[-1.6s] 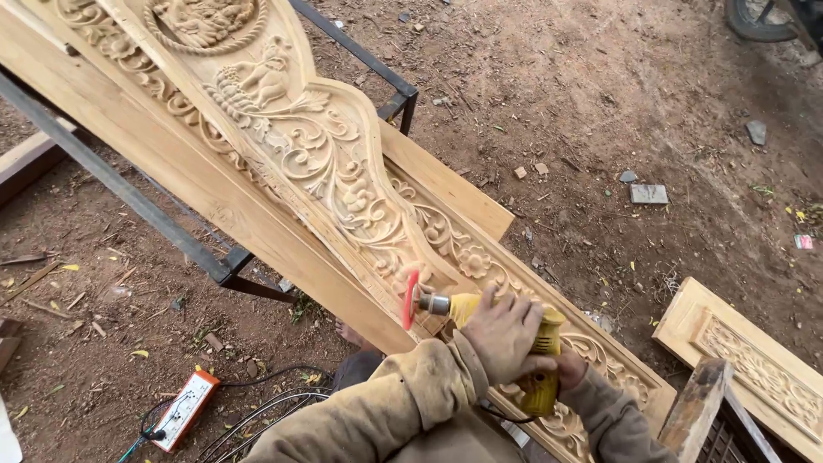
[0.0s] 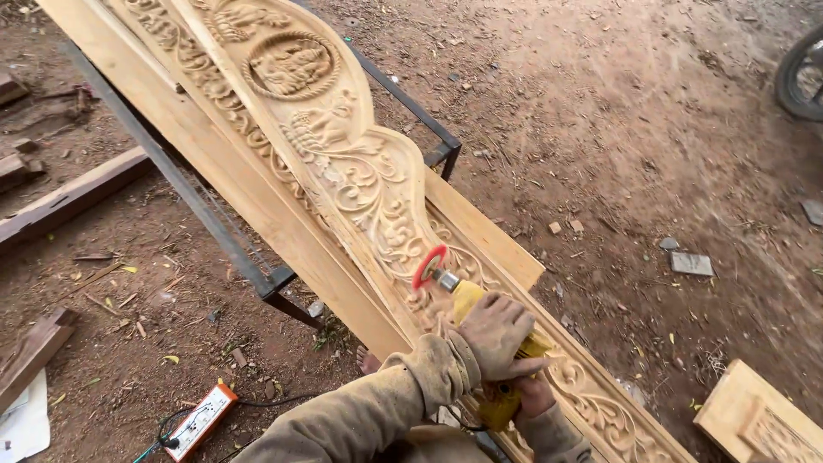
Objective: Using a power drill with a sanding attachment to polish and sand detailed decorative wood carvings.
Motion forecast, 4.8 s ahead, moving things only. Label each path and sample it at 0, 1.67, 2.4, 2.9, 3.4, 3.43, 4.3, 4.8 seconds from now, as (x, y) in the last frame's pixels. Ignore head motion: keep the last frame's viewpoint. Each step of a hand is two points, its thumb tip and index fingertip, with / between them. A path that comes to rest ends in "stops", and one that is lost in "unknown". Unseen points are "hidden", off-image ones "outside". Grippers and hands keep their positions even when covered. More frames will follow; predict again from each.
yellow power drill with red sanding wheel: (495, 328) (363, 283) (352, 143) (358, 211) (365, 292) (366, 295) (326, 204) (244, 131)
arched wooden panel with elephant carvings: (291, 67) (291, 67) (291, 67) (291, 67) (331, 71) (331, 70) (322, 84) (315, 61)
left hand: (545, 370)/(522, 325) (358, 270)/(344, 283) (340, 149)/(350, 157) (266, 95)/(287, 58) (274, 82)/(290, 67) (275, 81)/(290, 68) (273, 119)/(281, 101) (241, 125)/(253, 148)
right hand: (509, 370)/(506, 333) (304, 312)/(374, 314) (288, 168)/(349, 151) unknown

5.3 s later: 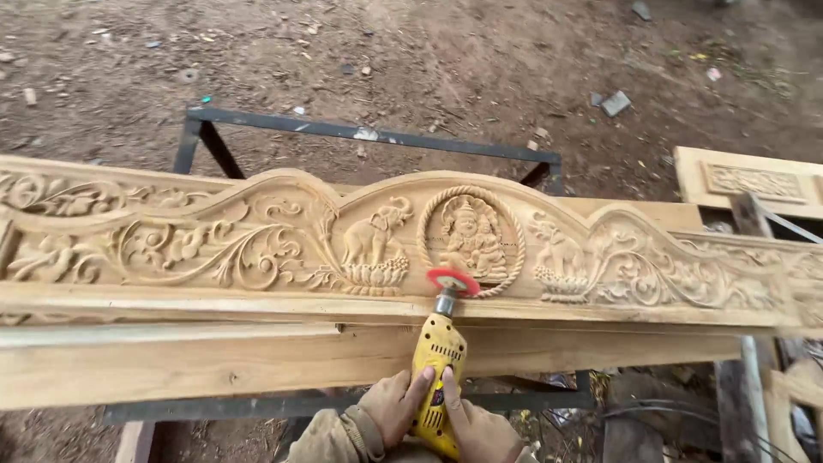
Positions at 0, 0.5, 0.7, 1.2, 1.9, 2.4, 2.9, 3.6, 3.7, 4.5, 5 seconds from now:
yellow power drill with red sanding wheel: (437, 367) (416, 328) (424, 354) (453, 330) (470, 261) (469, 265) (479, 342) (490, 252) (485, 243) (475, 236) (472, 239)
left hand: (423, 393)/(428, 372) (404, 329)/(407, 328) (397, 369)/(420, 339) (446, 325)/(441, 336) (464, 251)/(443, 278) (460, 253)/(442, 278) (453, 352)/(473, 335) (479, 252)/(459, 271) (473, 242)/(456, 263) (459, 230)/(445, 259) (454, 234)/(439, 265)
right hand: (454, 431)/(453, 372) (392, 403)/(436, 330) (386, 427)/(440, 354) (427, 399)/(474, 325) (452, 321)/(494, 253) (450, 329)/(492, 258) (460, 389)/(494, 352) (482, 318)/(514, 245) (485, 308)/(507, 237) (479, 299)/(495, 225) (471, 308)/(492, 234)

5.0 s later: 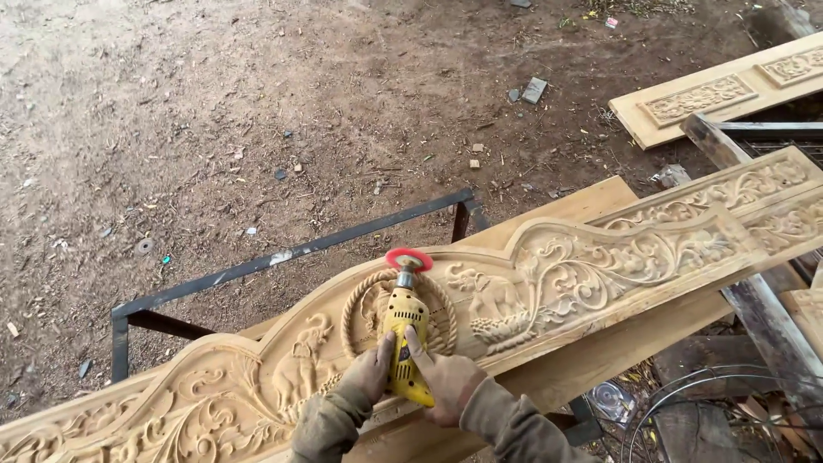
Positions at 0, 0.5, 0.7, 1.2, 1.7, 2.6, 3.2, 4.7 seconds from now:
yellow power drill with red sanding wheel: (406, 334) (406, 341) (412, 350) (411, 357) (419, 393) (411, 365) (417, 455) (366, 406)
left hand: (389, 336)/(394, 365) (385, 341)/(392, 357) (393, 350)/(395, 361) (393, 360)/(396, 371) (401, 418)/(406, 386) (396, 369)/(402, 358) outside/(402, 441) (377, 369)/(352, 378)
right hand: (428, 414)/(417, 329) (422, 415)/(414, 329) (425, 432)/(423, 340) (425, 433)/(423, 350) outside/(429, 384) (405, 445)/(420, 360) outside/(429, 451) outside/(405, 400)

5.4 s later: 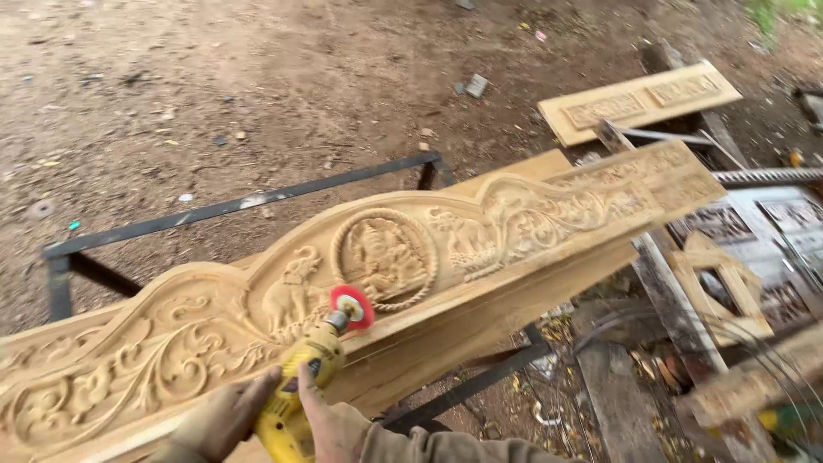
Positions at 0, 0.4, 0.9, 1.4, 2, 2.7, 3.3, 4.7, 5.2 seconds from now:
yellow power drill with red sanding wheel: (301, 383) (343, 393) (427, 313) (408, 265) (429, 288) (433, 287) (421, 306) (401, 296) (407, 302)
left hand: (278, 376)/(274, 403) (311, 402)/(326, 418) (427, 336)/(437, 341) (401, 275)/(408, 285) (431, 317)/(438, 316) (428, 320)/(420, 304) (419, 344)/(409, 320) (391, 326)/(384, 316) (398, 324)/(413, 339)

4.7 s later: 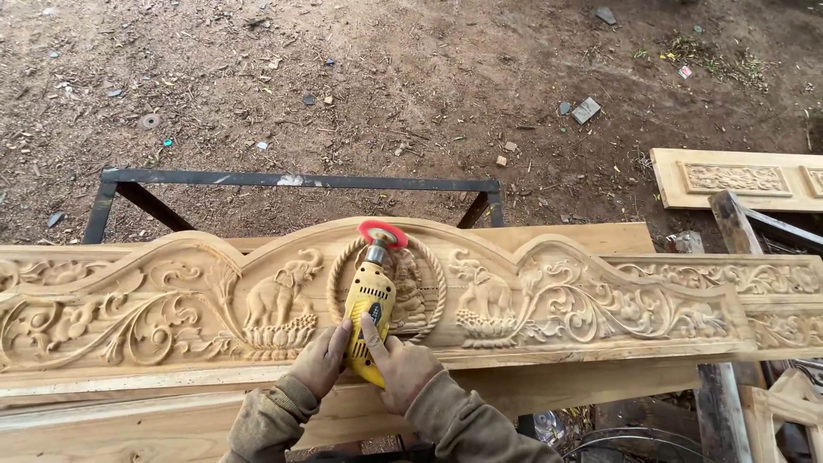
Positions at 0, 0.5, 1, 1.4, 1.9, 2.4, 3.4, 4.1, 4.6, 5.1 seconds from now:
yellow power drill with red sanding wheel: (369, 313) (376, 319) (380, 333) (379, 375) (403, 327) (415, 350) (405, 354) (380, 314) (390, 315) (375, 310)
left hand: (347, 341)/(350, 325) (359, 339)/(374, 357) (370, 364)/(380, 359) (367, 403)/(375, 392) (387, 371)/(384, 347) (398, 396)/(395, 358) (391, 370)/(389, 357) (365, 309)/(359, 330) (377, 309)/(374, 317) (360, 316)/(361, 320)
right hand: (382, 388)/(370, 312) (417, 387)/(376, 322) (432, 395)/(381, 338) (423, 421)/(379, 382) (436, 397)/(402, 334) (447, 422)/(417, 354) (431, 439)/(409, 359) (378, 390)/(379, 312) (378, 389)/(389, 312) (380, 389)/(368, 312)

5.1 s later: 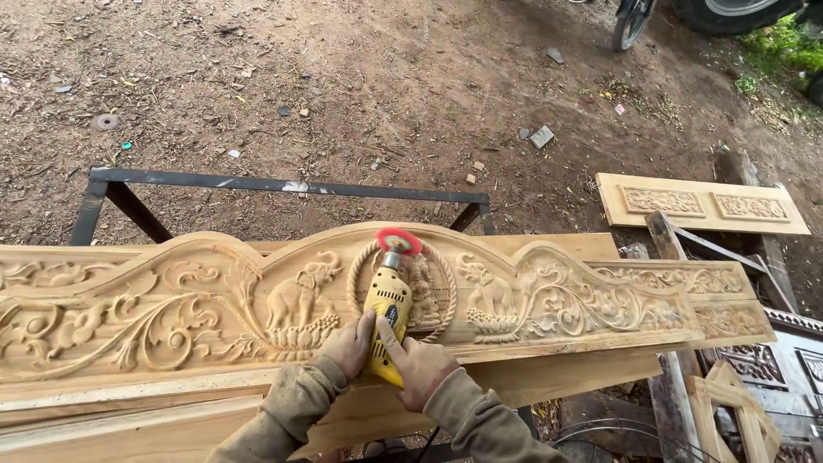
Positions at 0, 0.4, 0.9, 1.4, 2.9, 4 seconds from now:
yellow power drill with red sanding wheel: (387, 314) (395, 333) (385, 399) (354, 385) (309, 255) (328, 219)
left hand: (370, 320)/(367, 326) (379, 346)/(384, 354) (371, 402)/(379, 413) (345, 379)/(333, 381) (296, 294)/(262, 273) (309, 251)/(277, 230)
right hand: (398, 387)/(388, 313) (435, 407)/(394, 339) outside/(393, 403) (383, 426)/(380, 373) (294, 251)/(293, 224) (318, 207)/(320, 183)

